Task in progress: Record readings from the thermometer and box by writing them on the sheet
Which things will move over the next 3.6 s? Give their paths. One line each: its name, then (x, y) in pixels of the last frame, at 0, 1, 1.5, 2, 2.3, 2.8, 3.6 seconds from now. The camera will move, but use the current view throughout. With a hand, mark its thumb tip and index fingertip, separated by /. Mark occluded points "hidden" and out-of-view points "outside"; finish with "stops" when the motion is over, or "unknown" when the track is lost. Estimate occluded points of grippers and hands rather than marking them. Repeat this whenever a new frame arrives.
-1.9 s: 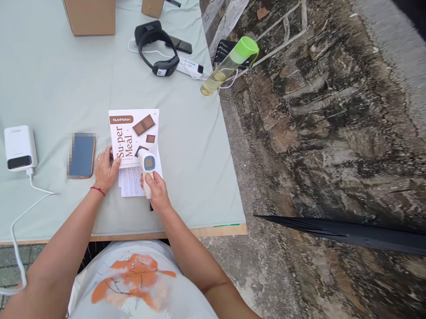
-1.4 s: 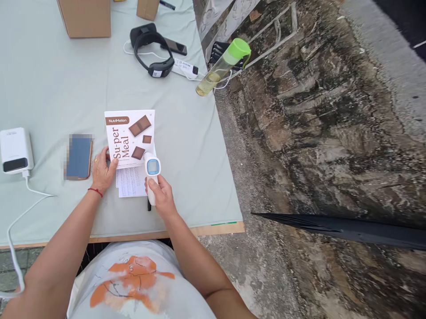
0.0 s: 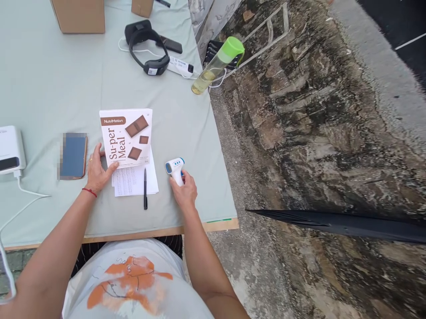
white Super Meal box: (126, 138) (133, 145) stops
black pen: (145, 189) (154, 196) (157, 197) (155, 194) stops
left hand: (119, 164)/(102, 142) (121, 165)/(107, 146) (126, 175)/(106, 143) stops
right hand: (171, 178)/(179, 171) (152, 191)/(150, 182) (141, 190)/(139, 188) stops

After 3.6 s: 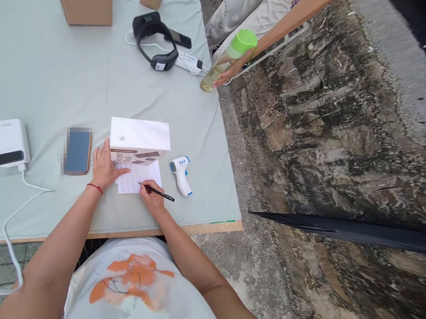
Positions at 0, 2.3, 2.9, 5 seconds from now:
white Super Meal box: (139, 142) (141, 143) (130, 136) (131, 136)
white and blue infrared thermometer: (180, 174) (180, 174) (180, 174) (145, 171)
black pen: (157, 191) (162, 192) (151, 187) (149, 203)
left hand: (129, 172)/(112, 140) (127, 163)/(111, 140) (115, 154)/(110, 142) (119, 155)/(113, 143)
right hand: (143, 186)/(141, 186) (146, 185)/(144, 186) (163, 183)/(153, 171) (141, 177)/(137, 176)

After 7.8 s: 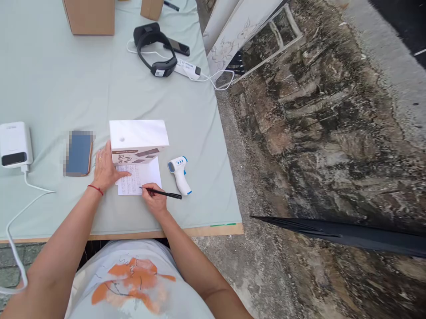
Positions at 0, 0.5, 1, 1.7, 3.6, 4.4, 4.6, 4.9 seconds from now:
white and blue infrared thermometer: (179, 174) (179, 174) (179, 174) (179, 174) (179, 174) (175, 169) (170, 172) (142, 173)
black pen: (161, 192) (157, 192) (158, 192) (158, 193) (160, 199) (148, 188) stops
right hand: (142, 189)/(141, 190) (142, 188)/(139, 190) (143, 188)/(139, 189) (143, 188)/(139, 189) (151, 186)/(146, 182) (172, 177)/(176, 171) (165, 179)/(161, 176) (140, 179)/(134, 177)

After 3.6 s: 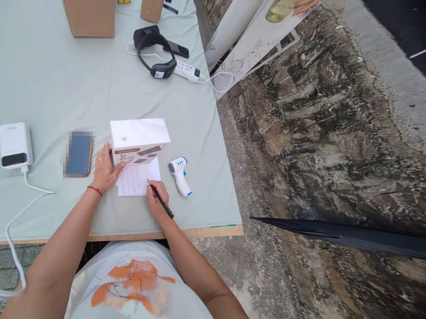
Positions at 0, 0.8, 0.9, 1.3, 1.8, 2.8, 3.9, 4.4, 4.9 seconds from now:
white and blue infrared thermometer: (180, 175) (175, 170) (170, 172) (143, 173) (143, 173) (142, 173) (172, 175) (179, 165) (180, 165)
black pen: (160, 199) (148, 189) stops
right hand: (151, 187)/(146, 183) (172, 178)/(176, 172) (166, 180)/(162, 177) (140, 180)/(134, 178) unknown

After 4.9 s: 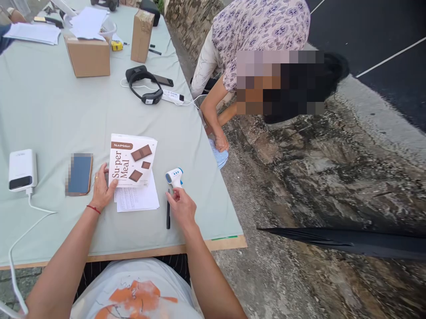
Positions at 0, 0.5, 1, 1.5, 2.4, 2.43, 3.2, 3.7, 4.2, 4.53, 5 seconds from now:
black pen: (168, 210) (169, 207) (164, 212) (157, 211) stops
left hand: (116, 180)/(106, 162) (119, 179)/(111, 164) (127, 188)/(106, 159) (132, 197)/(107, 162) stops
right hand: (168, 194)/(171, 190) (169, 198)/(164, 193) (153, 204)/(147, 200) (144, 206)/(141, 207) stops

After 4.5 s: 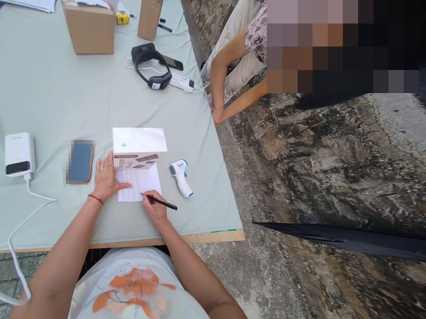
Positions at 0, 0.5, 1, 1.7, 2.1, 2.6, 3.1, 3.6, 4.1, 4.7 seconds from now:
white Super Meal box: (138, 149) (138, 149) (136, 147) (132, 144) stops
white and blue infrared thermometer: (180, 177) (180, 177) (180, 177) (180, 177) (177, 173) (149, 171) (144, 170) (143, 171) (156, 179) (170, 178)
black pen: (159, 201) (160, 201) (162, 201) (140, 182) stops
right hand: (146, 196)/(143, 198) (146, 196)/(143, 197) (147, 196)/(144, 197) (150, 187)/(150, 175) (172, 181)/(181, 172) (147, 178)/(146, 184) (140, 177)/(139, 181) (139, 177)/(138, 178) (149, 185)/(149, 187) (163, 184)/(164, 180)

